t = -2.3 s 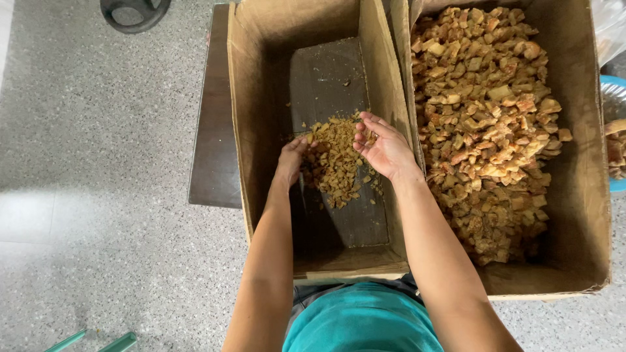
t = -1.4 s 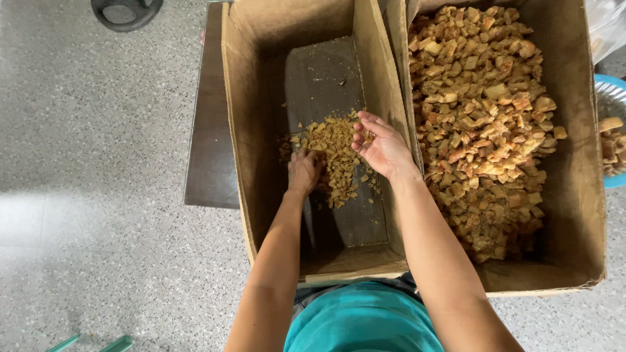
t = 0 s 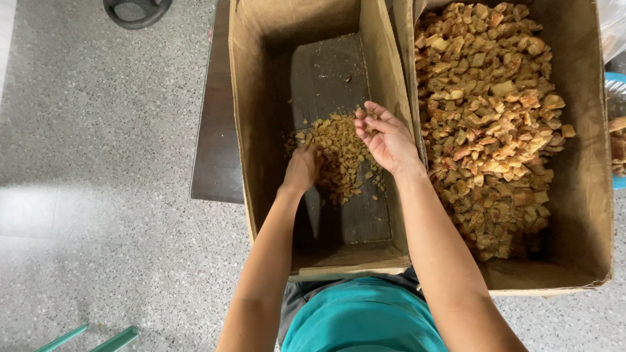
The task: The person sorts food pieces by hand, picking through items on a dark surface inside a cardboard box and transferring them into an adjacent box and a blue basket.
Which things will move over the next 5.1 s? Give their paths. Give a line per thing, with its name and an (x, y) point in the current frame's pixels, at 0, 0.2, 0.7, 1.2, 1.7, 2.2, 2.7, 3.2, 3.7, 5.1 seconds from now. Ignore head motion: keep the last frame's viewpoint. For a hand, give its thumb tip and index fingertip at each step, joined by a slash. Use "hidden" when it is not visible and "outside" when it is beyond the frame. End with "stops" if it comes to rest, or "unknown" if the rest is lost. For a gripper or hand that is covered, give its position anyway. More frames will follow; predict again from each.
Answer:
left hand: (321, 158)/(319, 143) (314, 167)/(309, 157) (306, 151)/(310, 144) (292, 150)/(295, 145) (317, 163)/(307, 155) (308, 144)/(309, 139) (354, 117)/(351, 105) (340, 184)/(347, 172) (328, 154)/(332, 151) (334, 167)/(333, 154)
right hand: (369, 116)/(366, 105) (371, 112)/(366, 106) (373, 108)/(367, 109) (372, 110)/(367, 109) (371, 113)/(367, 109) (371, 114)/(365, 110) (368, 109)/(354, 114) (378, 103)/(370, 112) (375, 105)/(369, 112) (369, 110)/(369, 110)

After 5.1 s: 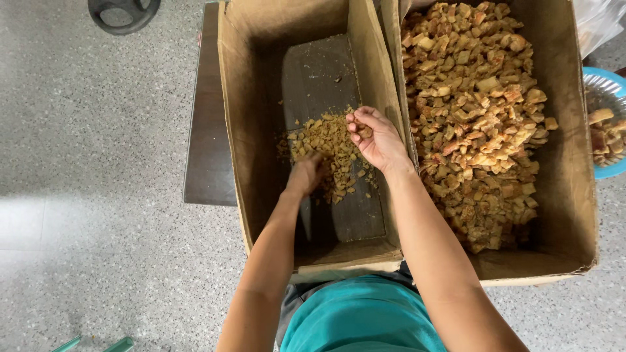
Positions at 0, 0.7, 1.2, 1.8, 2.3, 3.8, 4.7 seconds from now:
left hand: (326, 167)/(325, 155) (308, 162)/(315, 155) (306, 134)/(306, 131) (310, 139)/(316, 125) (300, 157)/(308, 150) (332, 177)/(342, 174) (323, 141)/(327, 136)

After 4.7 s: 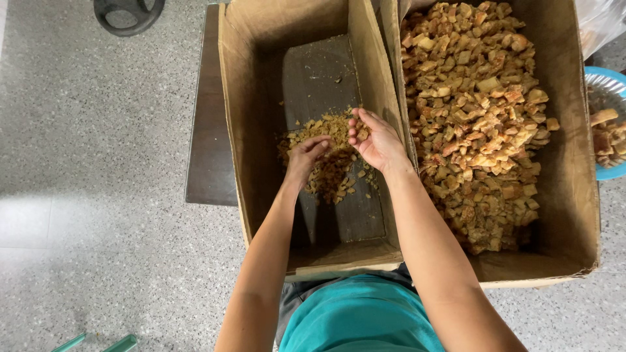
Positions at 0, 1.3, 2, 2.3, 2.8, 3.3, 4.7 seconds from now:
left hand: (324, 144)/(328, 138) (278, 144)/(273, 138) (320, 182)/(339, 157) (316, 165)/(323, 151) (331, 141)/(333, 135) (310, 148)/(312, 142) (302, 161)/(305, 150)
right hand: (361, 111)/(354, 112) (444, 69)/(422, 88) (358, 117)/(357, 104) (363, 119)/(364, 109) (368, 109)/(362, 107) (364, 112)/(360, 110) (361, 111)/(359, 109)

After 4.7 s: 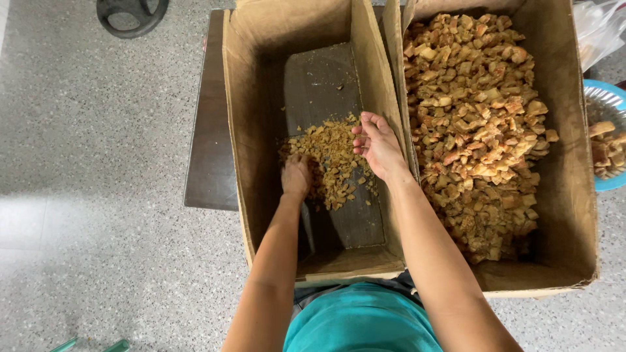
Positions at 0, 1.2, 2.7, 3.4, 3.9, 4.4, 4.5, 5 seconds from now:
handful of fried food pieces: hidden hidden (337, 143) (352, 140) (384, 126) (391, 124) (403, 124) (407, 124)
left hand: (303, 165)/(306, 155) (327, 196)/(342, 185) (333, 157)/(328, 133) (326, 131)/(321, 111) (329, 152)/(341, 137) (304, 134)/(318, 113) (307, 127)/(320, 107) (361, 138)/(366, 123)
right hand: (365, 118)/(362, 115) (362, 114)/(358, 112) (350, 134)/(340, 128) (357, 123)/(347, 126) (391, 114)/(385, 103) (393, 112)/(391, 103) (405, 114)/(405, 106) (415, 115)/(413, 106)

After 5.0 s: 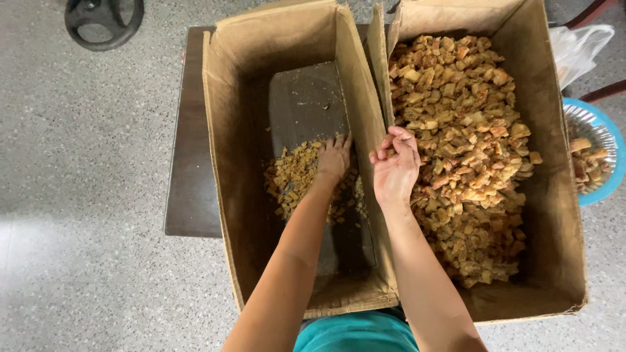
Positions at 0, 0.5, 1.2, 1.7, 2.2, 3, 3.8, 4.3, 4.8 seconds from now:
handful of fried food pieces: (390, 151) (387, 149) (325, 174) (333, 177) (332, 171) (343, 158) (343, 160) (337, 169) hidden
small golden fried food piece: hidden hidden hidden hidden hidden hidden (306, 188) (313, 181) (320, 176)
left hand: (345, 155)/(349, 139) (304, 151)/(312, 144) (286, 150)/(311, 146) (298, 168)/(304, 147) (306, 153)/(303, 134) (289, 173)/(290, 169) (314, 186)/(316, 186) (313, 179)/(318, 180) (315, 178)/(318, 177)
right hand: (398, 141)/(395, 132) (395, 139)/(392, 129) (316, 184)/(310, 171) (329, 163)/(319, 163) (337, 148)/(328, 159) (347, 137)/(343, 143) (346, 139)/(341, 145) (332, 159)/(329, 158) (326, 174)/(322, 174)

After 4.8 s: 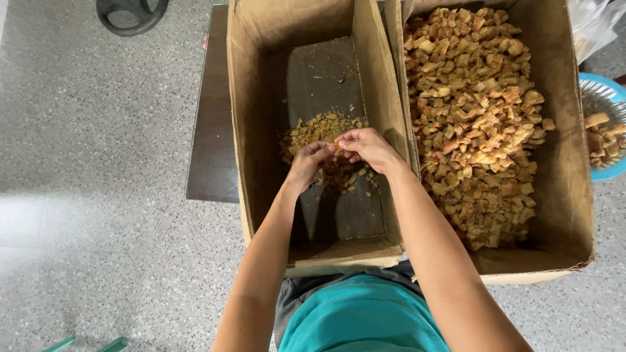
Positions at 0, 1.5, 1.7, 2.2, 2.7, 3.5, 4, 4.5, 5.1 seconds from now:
small golden fried food piece: hidden hidden hidden hidden hidden (333, 142) (347, 132) (357, 128) (367, 121)
left hand: (331, 147)/(334, 148) (303, 167)/(310, 152) (298, 160)/(302, 148) (323, 174)/(333, 164) (319, 180)/(324, 173) (325, 142)/(328, 138) (279, 125)/(277, 117) (307, 160)/(310, 152) (309, 164)/(319, 157)
right hand: (342, 144)/(338, 145) (351, 128)/(348, 125) (353, 132)/(354, 136) (363, 137)/(362, 124) (362, 136)/(361, 122) (344, 145)/(340, 138) (348, 134)/(342, 126) (356, 123)/(353, 123) (368, 113)/(363, 113)

